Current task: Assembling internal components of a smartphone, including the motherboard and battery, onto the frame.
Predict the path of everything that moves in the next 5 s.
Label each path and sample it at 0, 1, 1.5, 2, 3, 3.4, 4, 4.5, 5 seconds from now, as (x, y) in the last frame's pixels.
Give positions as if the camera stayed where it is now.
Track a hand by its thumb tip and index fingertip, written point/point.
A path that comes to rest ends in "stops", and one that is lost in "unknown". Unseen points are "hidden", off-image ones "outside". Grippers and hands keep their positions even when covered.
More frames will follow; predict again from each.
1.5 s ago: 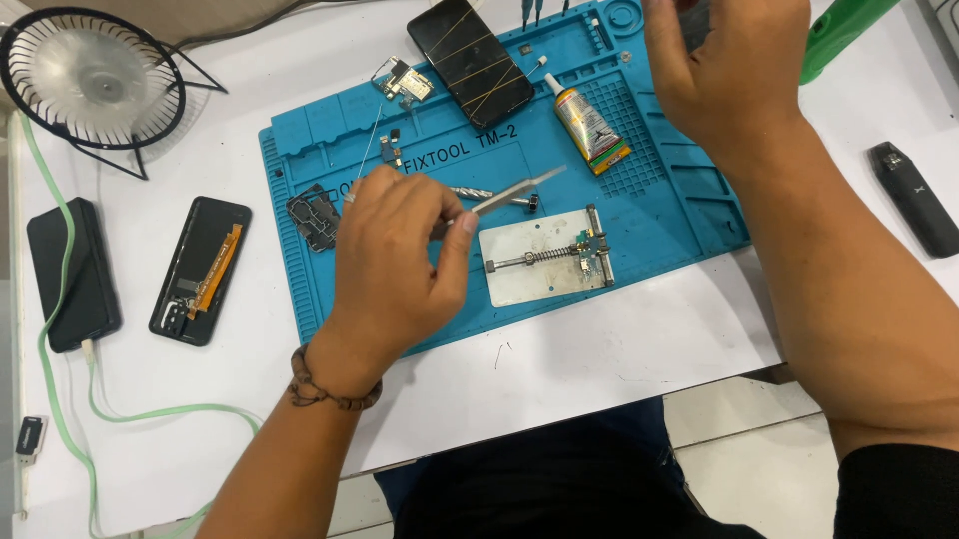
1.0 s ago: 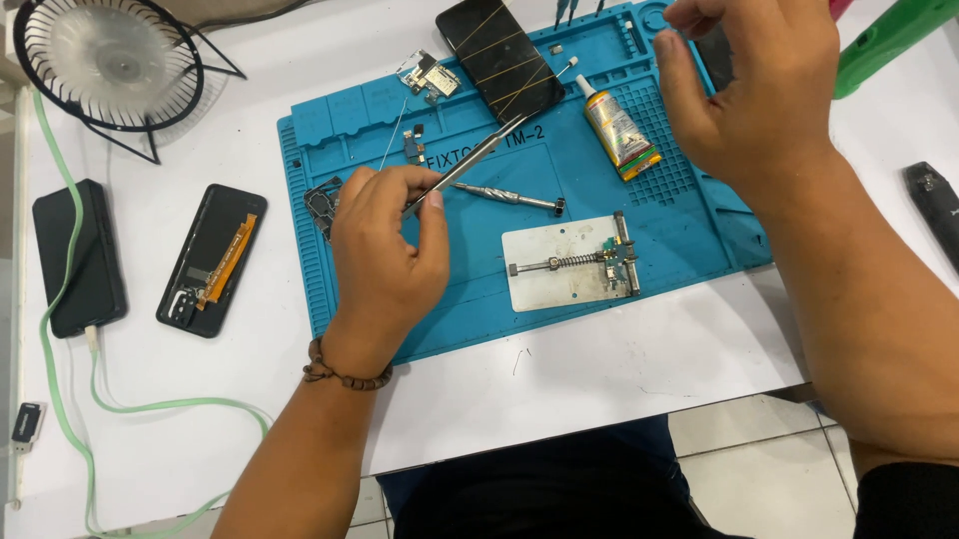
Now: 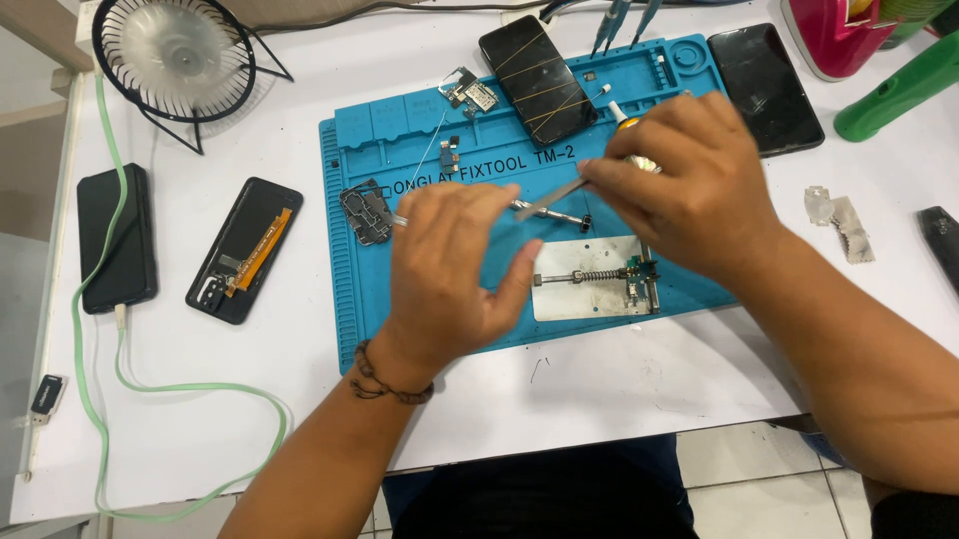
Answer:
metal tweezers: (577, 184) (662, 70) (729, 45) (752, 40) (726, 42) (725, 42) stops
left hand: (534, 241)/(517, 194) (443, 176)/(431, 137) (439, 185)/(424, 153) (446, 189)/(429, 158) (450, 193)/(433, 162) (450, 195)/(435, 162) (453, 195)/(438, 164) stops
right hand: (576, 175)/(587, 165) (669, 97)/(682, 85) (713, 62)/(734, 52) (723, 43)/(757, 52) (694, 61)/(716, 51) (696, 60)/(727, 40) (695, 54)/outside (696, 52)/outside (706, 39)/outside

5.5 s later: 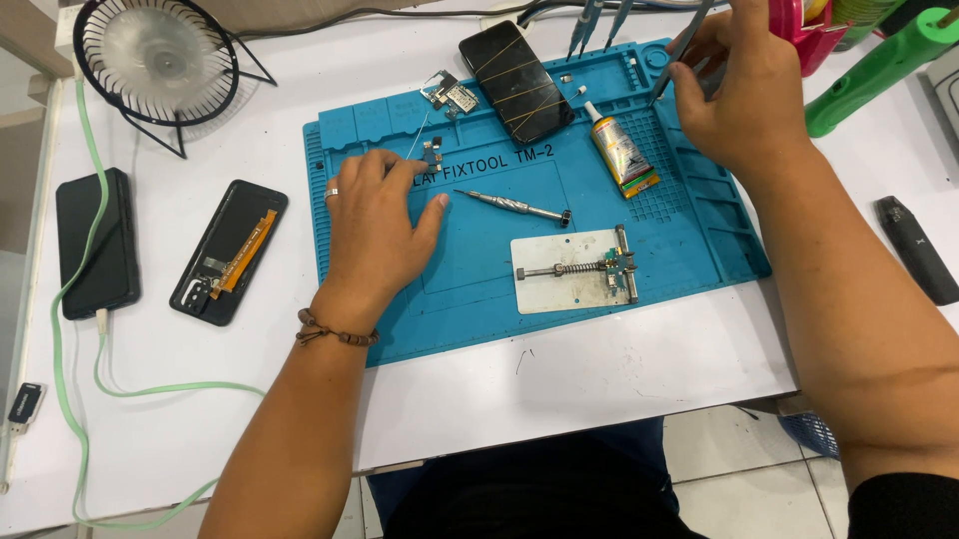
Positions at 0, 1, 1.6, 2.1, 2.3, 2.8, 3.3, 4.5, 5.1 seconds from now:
metal tweezers: (683, 46) (682, 48) (681, 51) (676, 55) (672, 51) (673, 51) (673, 58) (669, 68) (658, 83)
right hand: (670, 70)/(696, 16) (679, 68)/(698, 24) (676, 64)/(690, 23) (676, 61)/(682, 31) (674, 64)/(680, 37) (665, 74)/(670, 60) (676, 42)/(682, 48) (695, 16)/(698, 24) (695, 42)/(682, 63)

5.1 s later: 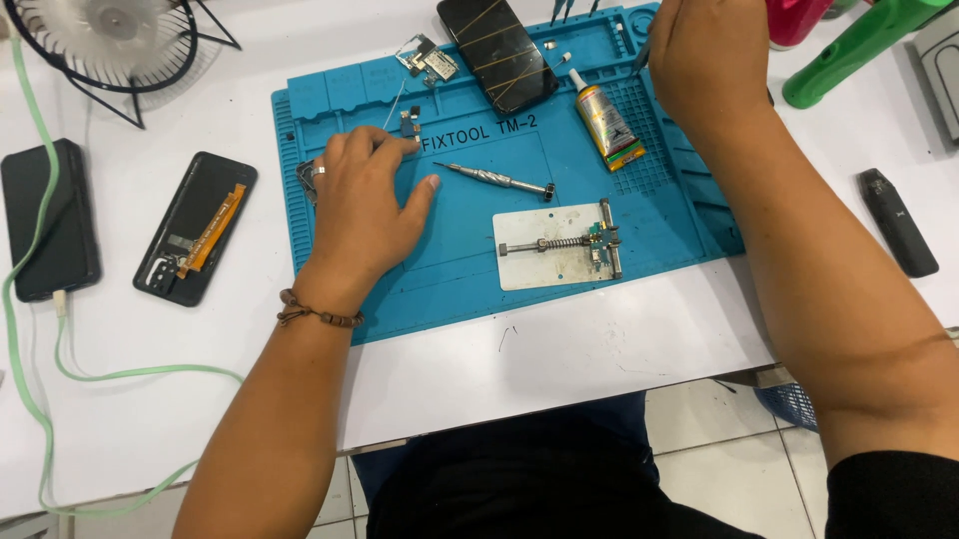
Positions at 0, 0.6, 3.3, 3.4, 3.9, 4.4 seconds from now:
metal tweezers: (647, 51) (676, 36) (655, 98) stops
metal circuit board holder with spring clamp: (556, 246) (556, 246) (577, 242) (572, 245) stops
left hand: (432, 179)/(415, 146) (429, 172)/(414, 139) (551, 255)/(528, 250) (532, 237)/(528, 253) (532, 241)/(538, 248) (534, 240)/(512, 264)
right hand: (686, 6)/(672, 29) outside (654, 119)/(660, 105) stops

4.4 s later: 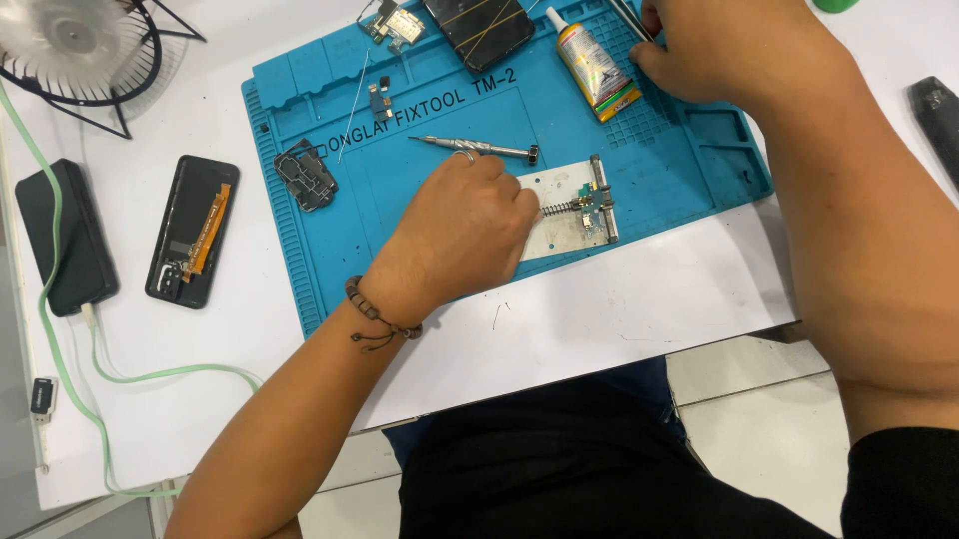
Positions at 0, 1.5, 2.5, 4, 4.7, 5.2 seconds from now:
small green circuit board: (586, 205) (585, 224) (429, 176) stops
black plastic speaker module: (315, 172) (315, 172) hidden hidden (317, 166) (293, 137)
left hand: (517, 210)/(495, 239) (591, 247)/(573, 198) (453, 198)/(404, 171) (428, 194)/(390, 142) (328, 199)/(283, 124) (328, 169)/(272, 91)

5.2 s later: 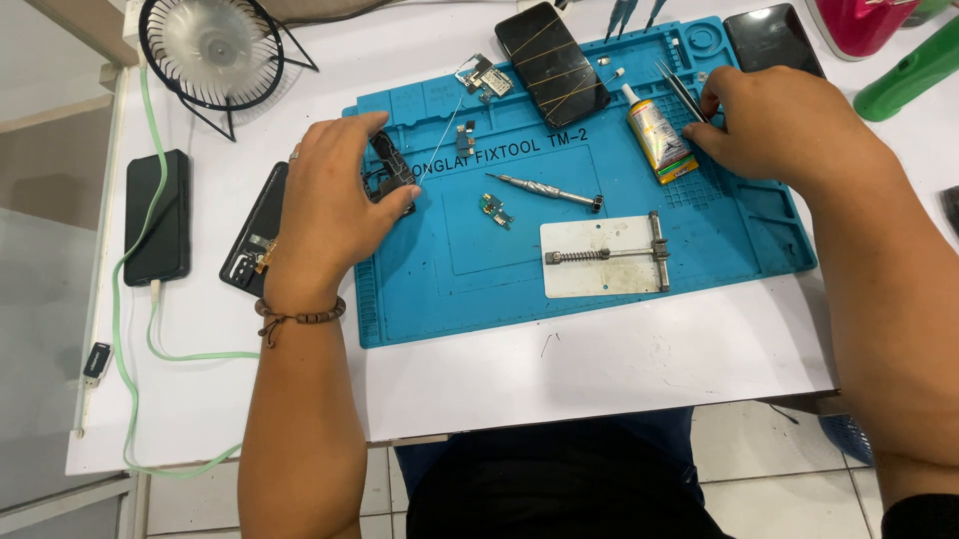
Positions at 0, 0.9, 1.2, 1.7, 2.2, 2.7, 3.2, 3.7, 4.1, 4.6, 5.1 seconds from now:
black plastic speaker module: (391, 159) (368, 117) (383, 131) (373, 151) (386, 152) (389, 177) (396, 188) (391, 183) (387, 177) stops
left hand: (416, 190)/(386, 119) (327, 126)/(361, 103) (386, 131)/(388, 116) (382, 145)/(380, 127) (373, 160)/(386, 142) (384, 178)/(388, 146) (383, 179)/(373, 156) (467, 189)/(470, 179) (513, 236)/(513, 187) (492, 229)/(505, 187) (483, 203)/(479, 209)

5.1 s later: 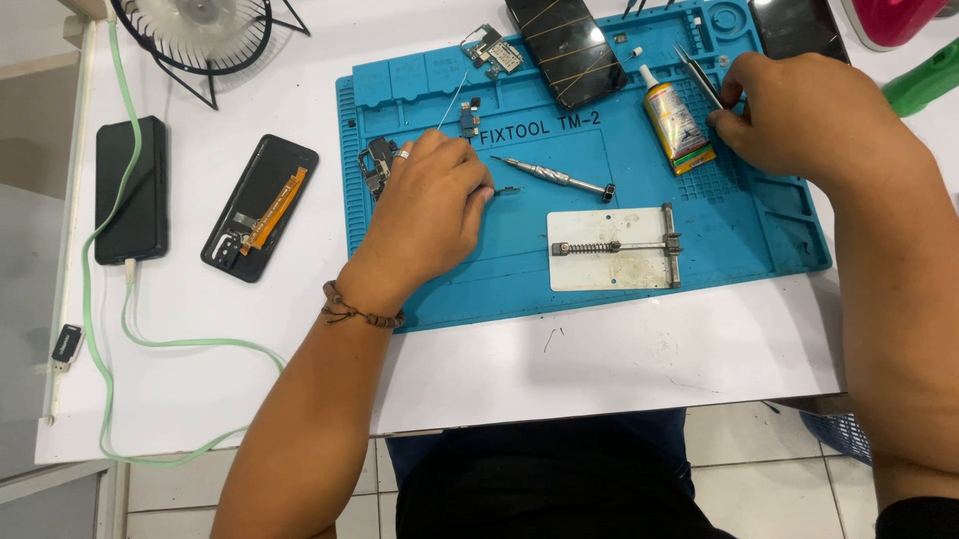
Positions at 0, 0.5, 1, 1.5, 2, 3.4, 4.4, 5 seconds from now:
small green circuit board: (501, 192) (507, 190) (490, 171) (499, 163) (499, 160) (488, 189) hidden hidden
left hand: (488, 188)/(483, 194) (493, 186)/(504, 190) (478, 181)/(479, 184) (498, 180)/(501, 146) (500, 177)/(505, 150) (491, 204)/(492, 176) (557, 245)/(547, 244) (555, 241)/(556, 235)
right hand: (722, 117)/(734, 98) (723, 116)/(733, 96) (720, 119)/(732, 96) (720, 118)/(734, 99) (720, 118)/(734, 99) (722, 111)/(749, 91) (620, 258)/(620, 232) (617, 243)/(616, 229)

